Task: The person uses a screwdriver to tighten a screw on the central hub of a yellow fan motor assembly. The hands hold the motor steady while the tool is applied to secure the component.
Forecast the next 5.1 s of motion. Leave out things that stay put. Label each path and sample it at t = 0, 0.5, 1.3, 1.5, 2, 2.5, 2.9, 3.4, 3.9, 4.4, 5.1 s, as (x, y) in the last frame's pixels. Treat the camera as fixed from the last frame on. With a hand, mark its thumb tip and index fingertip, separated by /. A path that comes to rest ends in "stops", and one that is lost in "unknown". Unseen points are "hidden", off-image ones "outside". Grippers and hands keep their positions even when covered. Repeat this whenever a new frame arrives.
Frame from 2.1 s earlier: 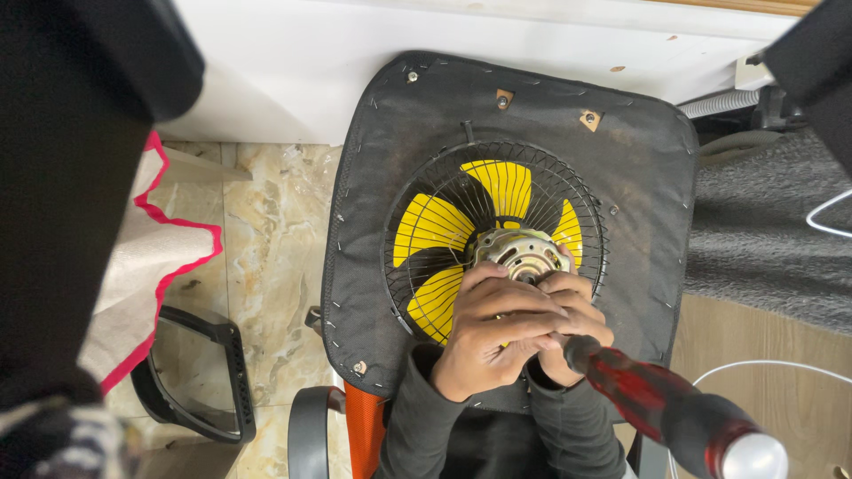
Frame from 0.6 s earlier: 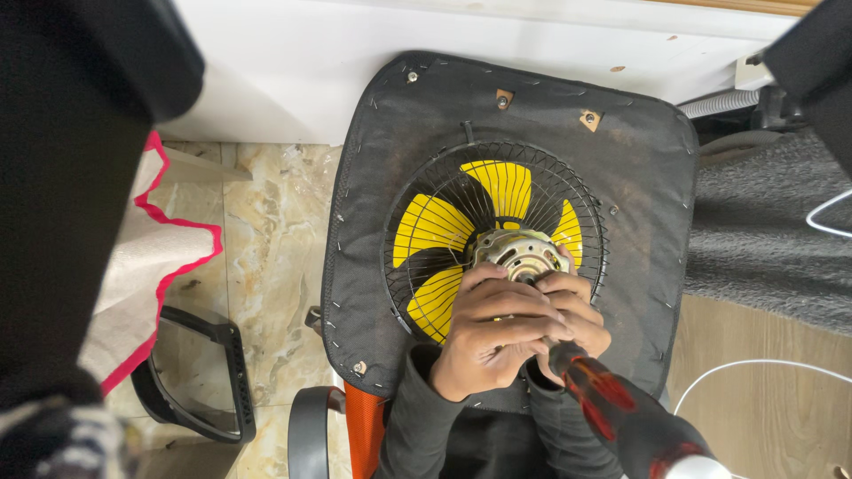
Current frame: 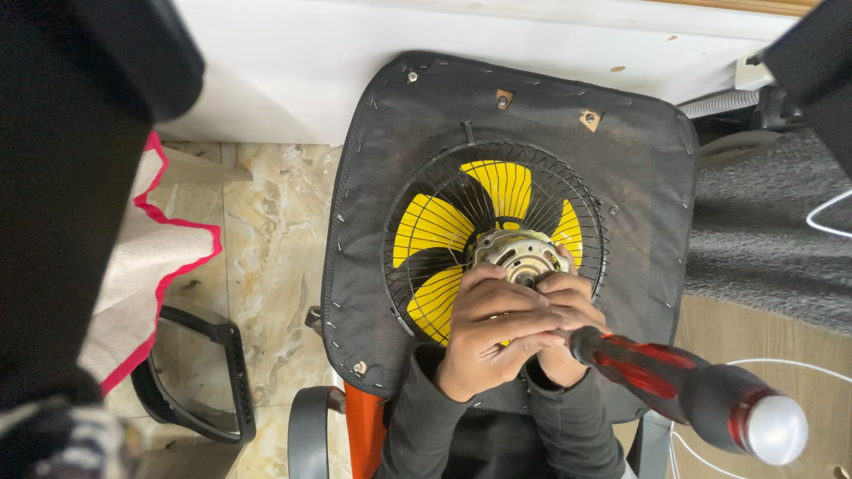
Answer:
red and black screwdriver: (644, 370) (623, 392) (629, 394) (639, 394) (624, 403) (635, 400) (646, 398) (649, 399) (619, 409) (656, 400) (615, 390)
right hand: (526, 319)/(527, 303) (527, 336)/(524, 309) (531, 333)/(524, 310) (538, 339)/(533, 313) stops

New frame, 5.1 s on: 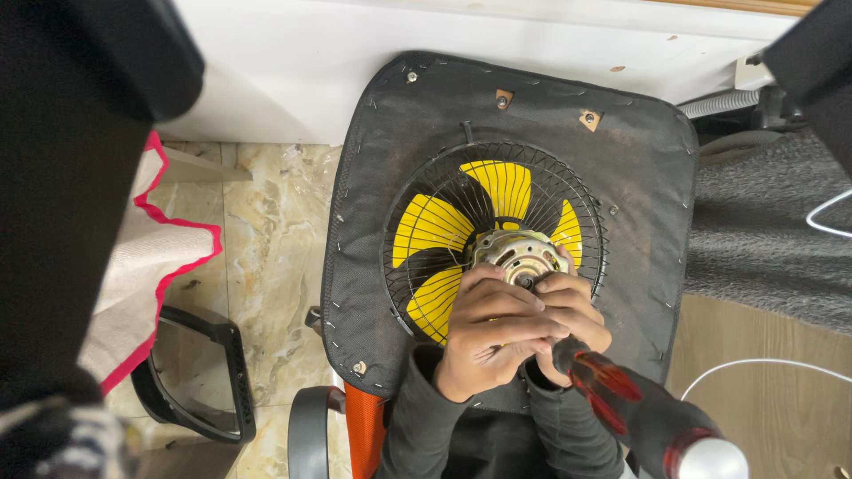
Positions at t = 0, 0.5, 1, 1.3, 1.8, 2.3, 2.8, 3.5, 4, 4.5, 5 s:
red and black screwdriver: (612, 390) (625, 406) (600, 381) (621, 387) (632, 404) (625, 394) (656, 369) (666, 382) (661, 383) (653, 401) (634, 399)
left hand: (555, 342)/(560, 330) (559, 343)/(566, 334) (548, 336)/(559, 325) (557, 346)/(566, 329) (570, 350)/(582, 336) (563, 346)/(577, 333) (565, 341)/(568, 325) (572, 350)/(577, 324) (575, 351)/(577, 329) (565, 352)/(570, 336) (556, 351)/(559, 337)
right hand: (531, 343)/(526, 311) (529, 331)/(524, 310) (525, 331)/(524, 311) (533, 337)/(530, 310) (524, 333)/(522, 308) (536, 344)/(528, 308) (529, 310)/(532, 297) (522, 306)/(531, 297) (523, 316)/(528, 304) (538, 348)/(527, 317) (520, 334)/(524, 322)

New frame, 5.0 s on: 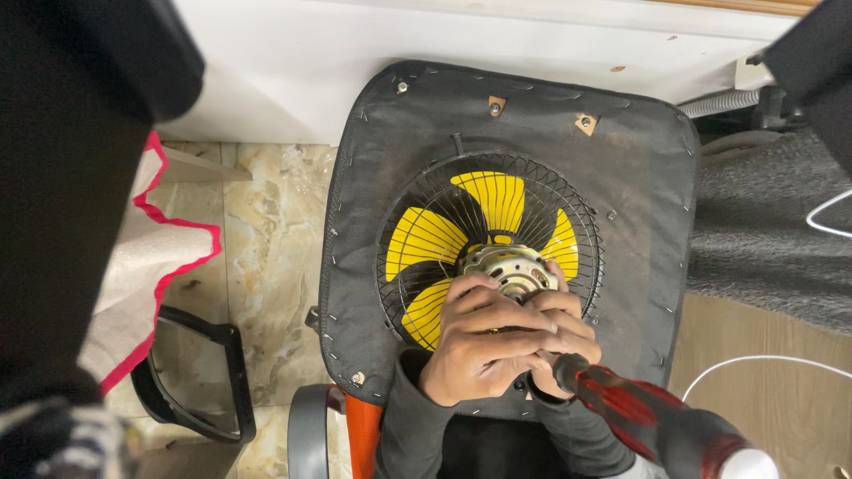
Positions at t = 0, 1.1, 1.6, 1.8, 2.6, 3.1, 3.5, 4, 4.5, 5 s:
red and black screwdriver: (623, 404) (635, 405) (616, 387) (638, 400) (613, 408) (645, 392) (638, 395) (622, 425) (614, 417) (612, 413)
right hand: (511, 339)/(516, 327) (513, 337)/(519, 324) (518, 336)/(520, 317) (512, 334)/(515, 318) (518, 342)/(516, 317) (522, 336)/(524, 319) (516, 338)/(519, 323) (516, 349)/(515, 324) (511, 338)/(516, 320) (524, 352)/(519, 319)

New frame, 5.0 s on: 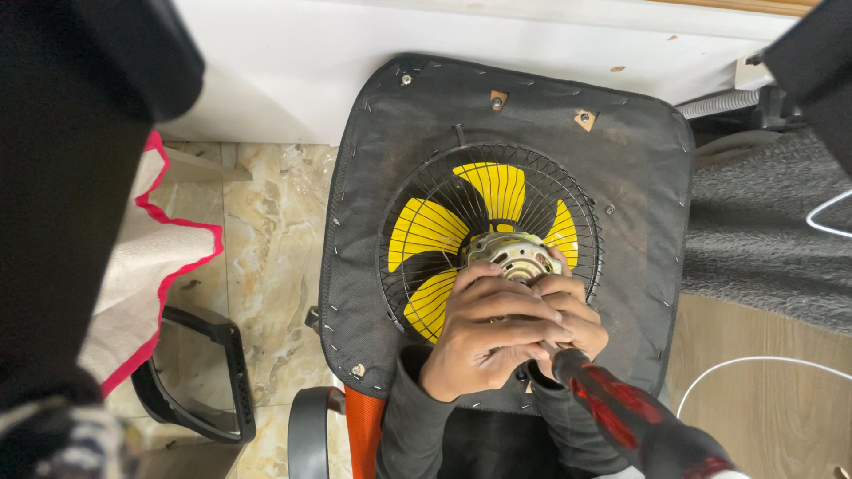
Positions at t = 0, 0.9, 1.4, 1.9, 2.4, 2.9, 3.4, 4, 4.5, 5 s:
red and black screwdriver: (615, 406) (635, 417) (723, 379) (714, 369) (719, 347) (739, 313) (747, 344) (718, 326) (694, 320) (678, 334)
left hand: (549, 349)/(559, 339) (549, 351)/(558, 342) (534, 318)/(509, 233) (514, 320)/(493, 219) (519, 314)/(477, 236) (537, 329)/(470, 267) (527, 329)/(484, 252) (555, 323)/(498, 251) (557, 322)/(548, 258) (578, 329)/(580, 310)
right hand: (526, 347)/(520, 314) (518, 343)/(513, 313) (581, 334)/(575, 326) (591, 330)/(581, 324) (615, 306)/(601, 294) (612, 310)/(601, 302) (599, 328)/(595, 318) (577, 318)/(582, 314) (557, 308)/(564, 306) (571, 307)/(574, 287)

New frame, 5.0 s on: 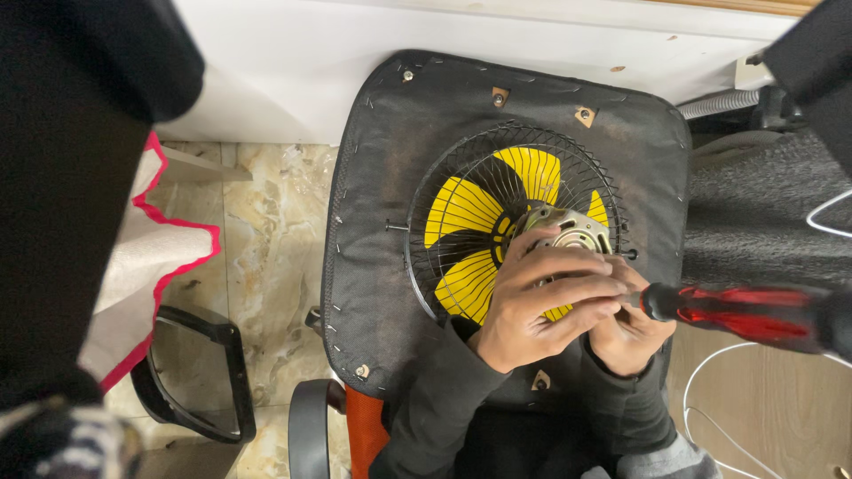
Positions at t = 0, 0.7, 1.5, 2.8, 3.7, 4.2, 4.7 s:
red and black screwdriver: (708, 309) (695, 283) (690, 292) (698, 315) (703, 312) (680, 316) (689, 322)
left hand: (611, 308)/(615, 289) (605, 301)/(608, 285) (603, 303)/(606, 285) (590, 311)/(606, 298) (597, 309)/(611, 293) (604, 318)/(607, 300) (603, 320)/(609, 299)
right hand: (596, 291)/(598, 272) (574, 288)/(580, 275) (577, 282)/(577, 267) (578, 289)/(579, 281) (583, 288)/(583, 276) (575, 297)/(583, 286) (575, 299)/(581, 294)

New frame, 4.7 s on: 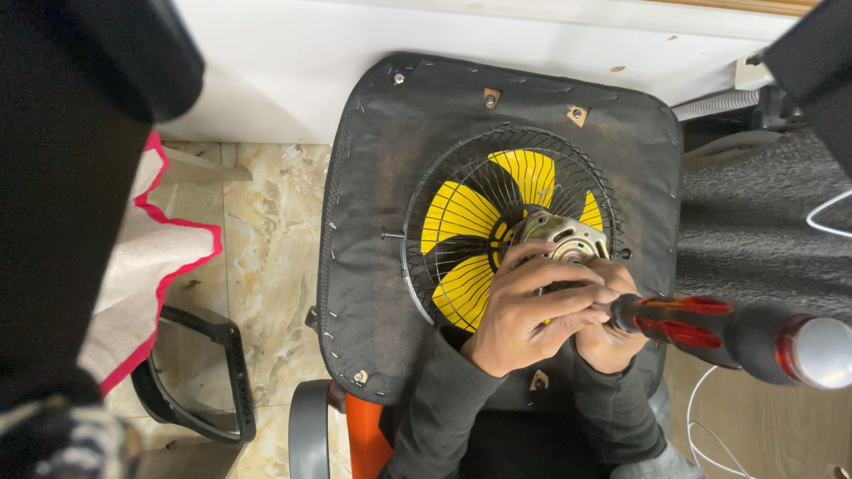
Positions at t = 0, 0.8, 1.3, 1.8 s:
red and black screwdriver: (684, 322) (669, 332) (658, 343) (650, 312)
left hand: (599, 320)/(604, 299) (594, 322)/(603, 300) (586, 323)/(599, 309) (576, 308)/(593, 294)

